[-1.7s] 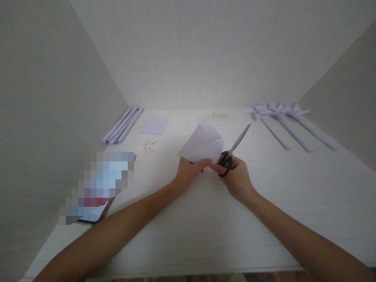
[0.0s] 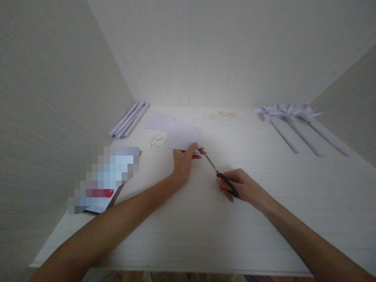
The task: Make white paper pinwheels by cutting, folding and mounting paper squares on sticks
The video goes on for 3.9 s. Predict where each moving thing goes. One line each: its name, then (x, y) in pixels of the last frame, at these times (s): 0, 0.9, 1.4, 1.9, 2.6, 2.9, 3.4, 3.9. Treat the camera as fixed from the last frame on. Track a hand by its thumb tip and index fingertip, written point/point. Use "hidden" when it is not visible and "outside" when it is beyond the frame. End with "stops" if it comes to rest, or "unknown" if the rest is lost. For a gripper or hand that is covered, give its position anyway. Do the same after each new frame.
black-handled scissors: (217, 172) (217, 172) (217, 171) (217, 170) (216, 171) (216, 171) (216, 171) (220, 162)
right hand: (214, 180)/(222, 192) (213, 180)/(224, 192) (215, 179)/(224, 192) (214, 177)/(223, 192) (211, 178)/(221, 192) (210, 180)/(222, 192) (210, 179)/(222, 192) (214, 173)/(226, 184)

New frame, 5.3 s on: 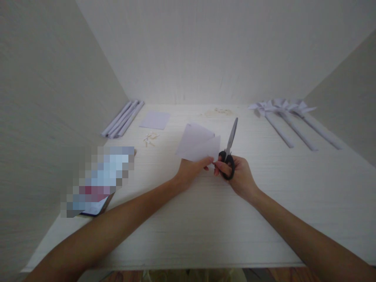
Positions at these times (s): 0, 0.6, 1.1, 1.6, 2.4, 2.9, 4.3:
black-handled scissors: (228, 150) (228, 150) (228, 150) (228, 149) (229, 149) (229, 149) (218, 158)
white paper square with diagonal cuts: (199, 144) (199, 144) (199, 143) (204, 144) (201, 143) (201, 143) (177, 137)
left hand: (214, 157)/(212, 156) (213, 157)/(211, 156) (213, 157)/(208, 162) (214, 160)/(207, 162) (213, 157)/(207, 164) (213, 157)/(207, 166) (194, 139)/(193, 139)
right hand: (214, 161)/(216, 168) (213, 162)/(217, 167) (214, 162)/(217, 166) (215, 161)/(218, 167) (215, 164)/(217, 164) (215, 161)/(218, 166) (223, 167)/(228, 166)

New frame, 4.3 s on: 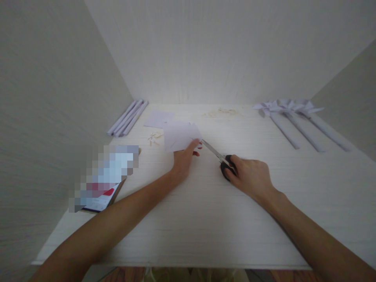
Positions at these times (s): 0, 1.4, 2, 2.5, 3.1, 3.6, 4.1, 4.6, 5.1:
black-handled scissors: (222, 157) (221, 159) (223, 156) (241, 144) (257, 141) (255, 141) (237, 143) (206, 113) (200, 112)
white paper square with diagonal cuts: (182, 136) (182, 138) (181, 137) (202, 140) (219, 142) (216, 149) (213, 152) stops
left hand: (198, 139)/(198, 139) (199, 140)/(198, 140) (198, 140)/(198, 141) (216, 154)/(214, 159) (207, 143)/(208, 147) (214, 151)/(213, 154) (213, 151)/(211, 149) stops
right hand: (227, 167)/(232, 166) (226, 167)/(231, 168) (227, 165)/(233, 168) (225, 154)/(227, 157) (234, 150)/(241, 150) (232, 151)/(237, 150) (243, 151)/(243, 148) (212, 116)/(213, 116) (206, 115)/(206, 114)

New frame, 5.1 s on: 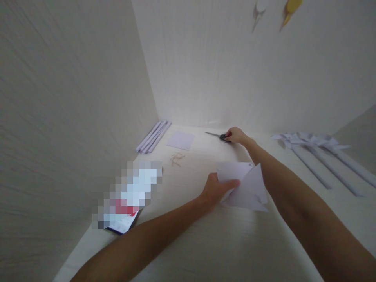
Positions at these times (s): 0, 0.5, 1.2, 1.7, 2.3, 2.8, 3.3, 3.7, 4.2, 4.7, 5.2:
white paper square with diagonal cuts: (242, 185) (242, 185) (233, 175) (242, 187) (240, 183) (232, 176) (232, 176) (231, 176) (232, 176) (233, 177) (248, 195)
left hand: (241, 182)/(238, 179) (240, 181)/(237, 178) (230, 173)/(228, 173) (239, 182)/(237, 180) (237, 181)/(233, 183) (231, 173)/(229, 176) (230, 173)/(227, 174) (228, 173)/(226, 175) (229, 173)/(227, 175) (231, 174)/(228, 176) (244, 190)/(243, 190)
right hand: (225, 140)/(226, 139) (225, 140)/(224, 139) (252, 168)/(254, 165) (263, 184)/(250, 181) (251, 188)/(250, 191) (250, 189)/(250, 188) (251, 189)/(251, 191) (251, 188)/(252, 189) (251, 189)/(253, 191) (251, 188)/(253, 193) (259, 183)/(256, 179)

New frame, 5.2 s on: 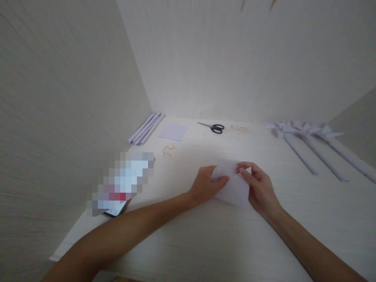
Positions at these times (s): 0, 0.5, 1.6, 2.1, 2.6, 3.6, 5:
white paper square with diagonal cuts: (231, 181) (232, 183) (223, 161) (223, 162) (223, 160) (216, 157) (217, 158)
left hand: (228, 176)/(228, 176) (230, 179)/(229, 181) (224, 166)/(223, 168) (223, 167)/(221, 168) (221, 164)/(219, 169) (224, 164)/(217, 157) (225, 165)/(218, 159)
right hand: (241, 169)/(240, 165) (239, 170)/(242, 169) (237, 171)/(243, 168) (244, 170)/(243, 165) (234, 176)/(236, 176) (233, 172)/(229, 176) (223, 181)/(225, 182)

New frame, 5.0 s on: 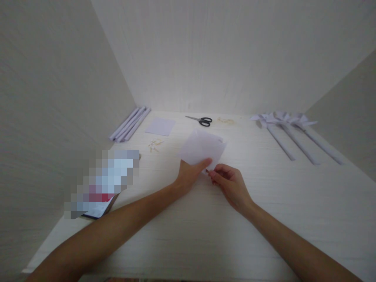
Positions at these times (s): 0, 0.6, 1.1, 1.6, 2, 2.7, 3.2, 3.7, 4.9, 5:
white paper square with diagonal cuts: (203, 151) (203, 151) (204, 151) (204, 150) (207, 150) (217, 155) (207, 151) (204, 148) (206, 150) (206, 150)
left hand: (211, 158)/(205, 152) (211, 158)/(207, 155) (212, 159)/(206, 151) (212, 159)/(207, 153) (214, 162)/(209, 155) (214, 165)/(213, 164) (214, 161)/(210, 156) (211, 159)/(208, 154) (211, 162)/(208, 152) (212, 162)/(209, 153)
right hand: (209, 172)/(211, 174) (223, 162)/(219, 169) (208, 176)/(211, 177) (207, 175)/(211, 178) (207, 173)/(213, 180) (231, 158)/(233, 166) (218, 164)/(221, 171) (209, 173)/(214, 176) (210, 171)/(216, 177) (213, 168)/(217, 171)

